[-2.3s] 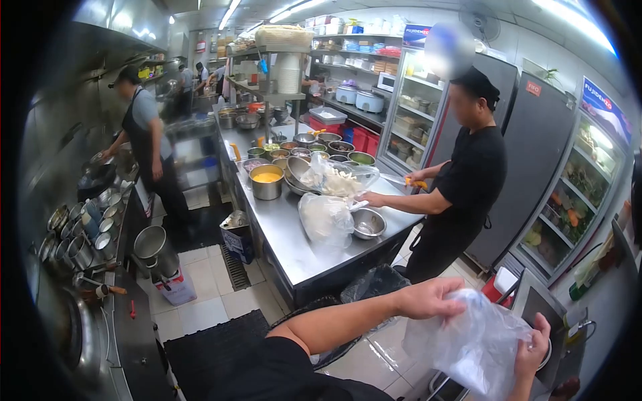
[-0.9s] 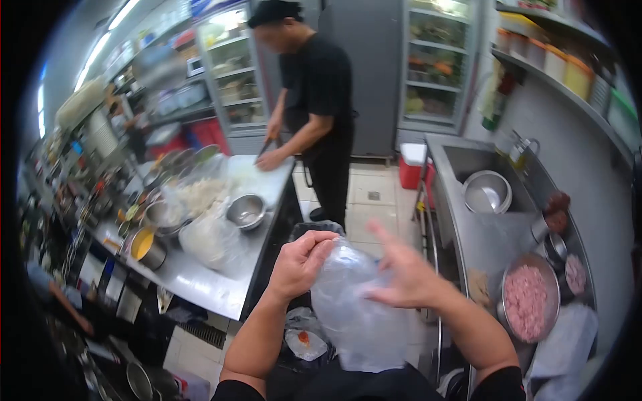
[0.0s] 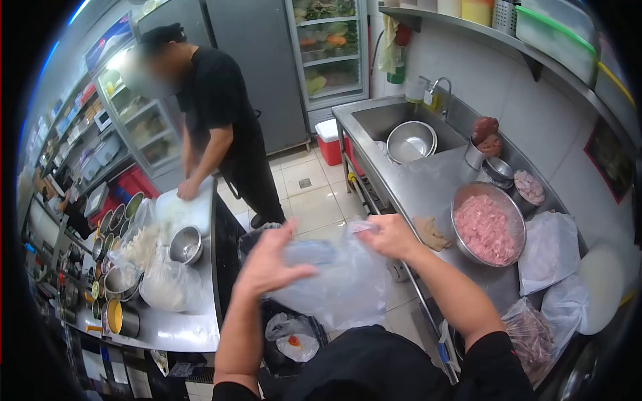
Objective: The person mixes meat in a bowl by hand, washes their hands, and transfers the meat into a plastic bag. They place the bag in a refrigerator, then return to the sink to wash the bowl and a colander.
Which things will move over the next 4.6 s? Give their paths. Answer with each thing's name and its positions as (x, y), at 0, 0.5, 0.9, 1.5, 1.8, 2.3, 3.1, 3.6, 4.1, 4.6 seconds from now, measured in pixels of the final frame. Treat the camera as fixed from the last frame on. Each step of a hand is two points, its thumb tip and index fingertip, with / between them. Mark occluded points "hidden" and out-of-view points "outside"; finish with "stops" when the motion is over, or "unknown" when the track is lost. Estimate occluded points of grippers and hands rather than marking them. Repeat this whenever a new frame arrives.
clear plastic bag with blue print: (331, 281) (313, 296) (324, 312) (325, 281) (319, 290) (409, 267) (462, 297) (378, 255) (372, 211) (434, 223)
left hand: (306, 263)/(297, 233) (243, 243)/(241, 246) (320, 290)/(314, 275) (246, 271)/(245, 245) (304, 249)/(300, 239) (336, 234)/(336, 225) (407, 265)/(406, 264) (336, 216)/(340, 214) (320, 202)/(323, 196) (401, 171)/(402, 176)
right hand: (356, 234)/(367, 232) (385, 254)/(395, 254) (314, 270)/(327, 260) (390, 207)/(403, 200) (338, 266)/(329, 258) (453, 232)/(450, 222) (500, 282)/(498, 280) (426, 252)/(440, 237) (409, 196)/(414, 199) (491, 270)/(492, 265)

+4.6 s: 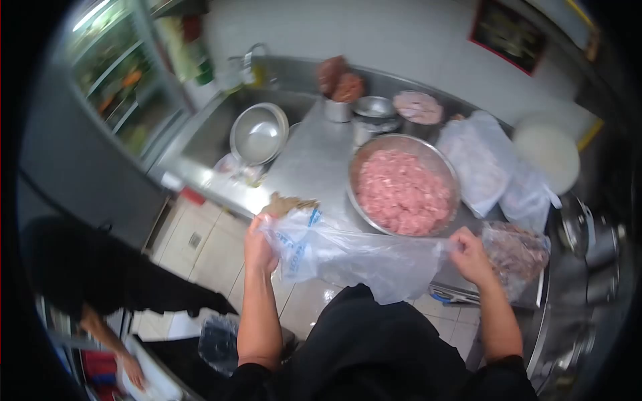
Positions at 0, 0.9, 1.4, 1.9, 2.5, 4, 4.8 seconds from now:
clear plastic bag with blue print: (356, 258) (382, 198) (375, 185) (392, 182) (389, 178) (384, 221) (387, 221)
large steel mixing bowl: (403, 185) (393, 174) (387, 165) (400, 121) (406, 114) (378, 150) (350, 130)
pile of pink raw meat pieces: (402, 191) (397, 177) (389, 169) (393, 132) (397, 158) (400, 216) (390, 219)
left hand: (271, 219)/(277, 223) (354, 159)/(350, 166) (338, 157)/(341, 166) (335, 119)/(319, 136) (343, 126)/(332, 116) (323, 195)/(316, 187) (312, 194)/(313, 192)
right hand: (452, 254)/(450, 248) (444, 150)/(439, 148) (426, 150)/(412, 146) (472, 124)/(462, 125) (476, 124)/(458, 117) (402, 176)/(402, 157) (415, 163)/(416, 163)

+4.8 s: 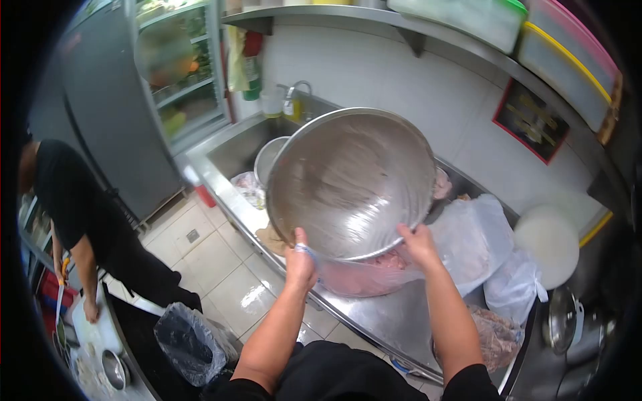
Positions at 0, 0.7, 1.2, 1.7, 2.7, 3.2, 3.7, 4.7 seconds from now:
clear plastic bag with blue print: (363, 277) (361, 266) (357, 240) stops
large steel mixing bowl: (350, 184) (313, 152) (262, 148) (266, 180) (256, 175) stops
pile of pink raw meat pieces: (363, 275) (365, 272) (358, 247) stops
left hand: (298, 228)/(302, 228) (303, 279)/(312, 249) (220, 290)/(224, 280) (195, 316)/(201, 321) (284, 147)/(291, 137) (290, 111)/(297, 120) (281, 169)/(281, 176) (284, 161)/(286, 156)
right hand: (401, 230)/(403, 230) (365, 160)/(360, 161) (284, 153)/(288, 153) (273, 190)/(275, 190) (300, 134)/(302, 142) (284, 117)/(284, 118) (276, 173)/(284, 177) (393, 199)/(438, 191)

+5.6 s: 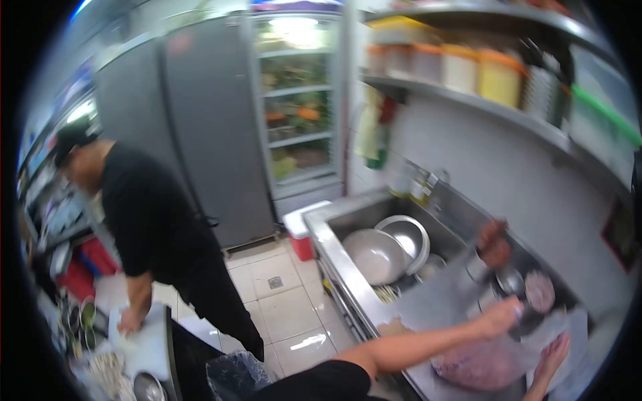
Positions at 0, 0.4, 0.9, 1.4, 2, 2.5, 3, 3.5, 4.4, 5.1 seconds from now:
clear plastic bag with blue print: (487, 359) (462, 358) (469, 366) (475, 375) (485, 374) (476, 390) (482, 394) (475, 388) (473, 373) (473, 379)
pile of pink raw meat pieces: (478, 363) (456, 360) hidden hidden hidden (467, 393) (473, 395) (465, 390) (467, 373) (467, 378)
left hand: (517, 312)/(517, 312) (494, 353)/(502, 338) unknown
right hand: (562, 336)/(559, 333) (511, 340)/(508, 335) unknown

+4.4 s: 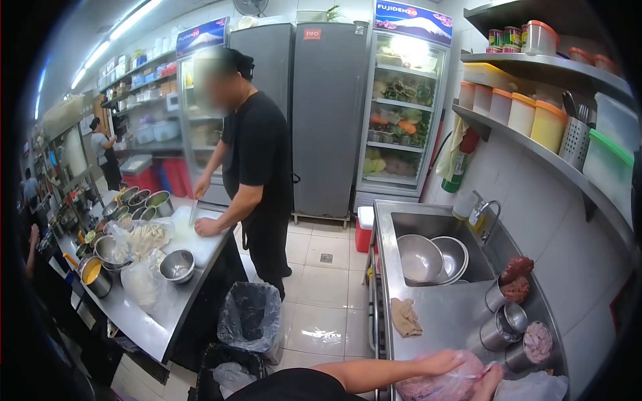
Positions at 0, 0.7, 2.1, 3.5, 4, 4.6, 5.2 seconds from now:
clear plastic bag with blue print: (446, 381) (443, 382) (448, 372) (443, 250) (401, 181) (394, 165) (365, 157)
pile of pink raw meat pieces: (441, 382) (439, 383) (447, 373) (441, 250) (400, 182) (393, 166) (365, 157)
grey refrigerator door with red sticker: (327, 122) (327, 122) (327, 122) (327, 122) (327, 122) (329, 115) (275, 121)
left hand: (459, 362)/(456, 364) (474, 364)/(469, 366) (431, 377)/(437, 375) (360, 178)/(357, 178) (349, 125)/(347, 126) (354, 113)/(351, 114) (287, 133)/(289, 130)
right hand: (496, 361)/(494, 364) (498, 370)/(499, 364) (465, 366)/(467, 365) (464, 248)/(466, 253) (417, 175)/(420, 178) (405, 156)/(410, 161) (373, 152)/(375, 153)

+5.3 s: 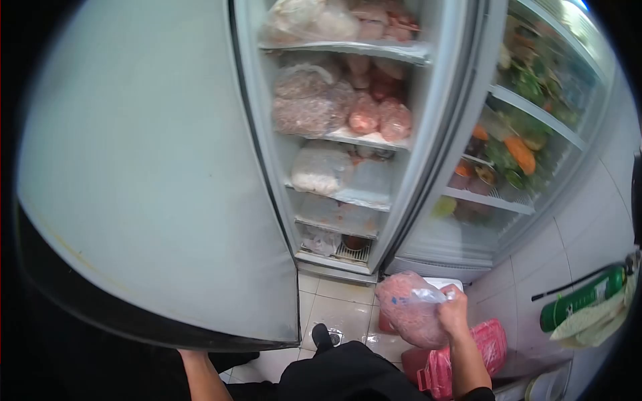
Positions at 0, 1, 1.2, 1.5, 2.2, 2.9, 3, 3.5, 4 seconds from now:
clear plastic bag with blue print: (413, 309) (341, 220) (358, 199) (359, 186) (311, 167) (314, 168) (316, 165) (317, 160) (317, 160)
pile of pink raw meat pieces: (411, 311) (339, 224) (357, 203) (360, 189) (311, 167) (314, 168) (316, 165) (317, 160) (317, 160)
grey refrigerator door with red sticker: (155, 185) (183, 180) (183, 180) (183, 180) (183, 180) (183, 180) (183, 180) (163, 197) (176, 196)
left hand: (165, 319)/(177, 295) (302, 224)/(330, 232) (327, 203)/(350, 206) (336, 186)/(352, 183) (303, 180)/(289, 178) (276, 285)/(268, 293) (257, 295)/(249, 305) (153, 301)/(160, 297) (176, 312)/(185, 306)
right hand: (436, 295)/(439, 297) (341, 191)/(338, 191) (357, 180)/(360, 176) (355, 168)/(358, 163) (317, 150)/(325, 148) (301, 147)/(308, 141) (301, 146)/(307, 139) (337, 214)/(339, 203) (389, 277)/(395, 270)

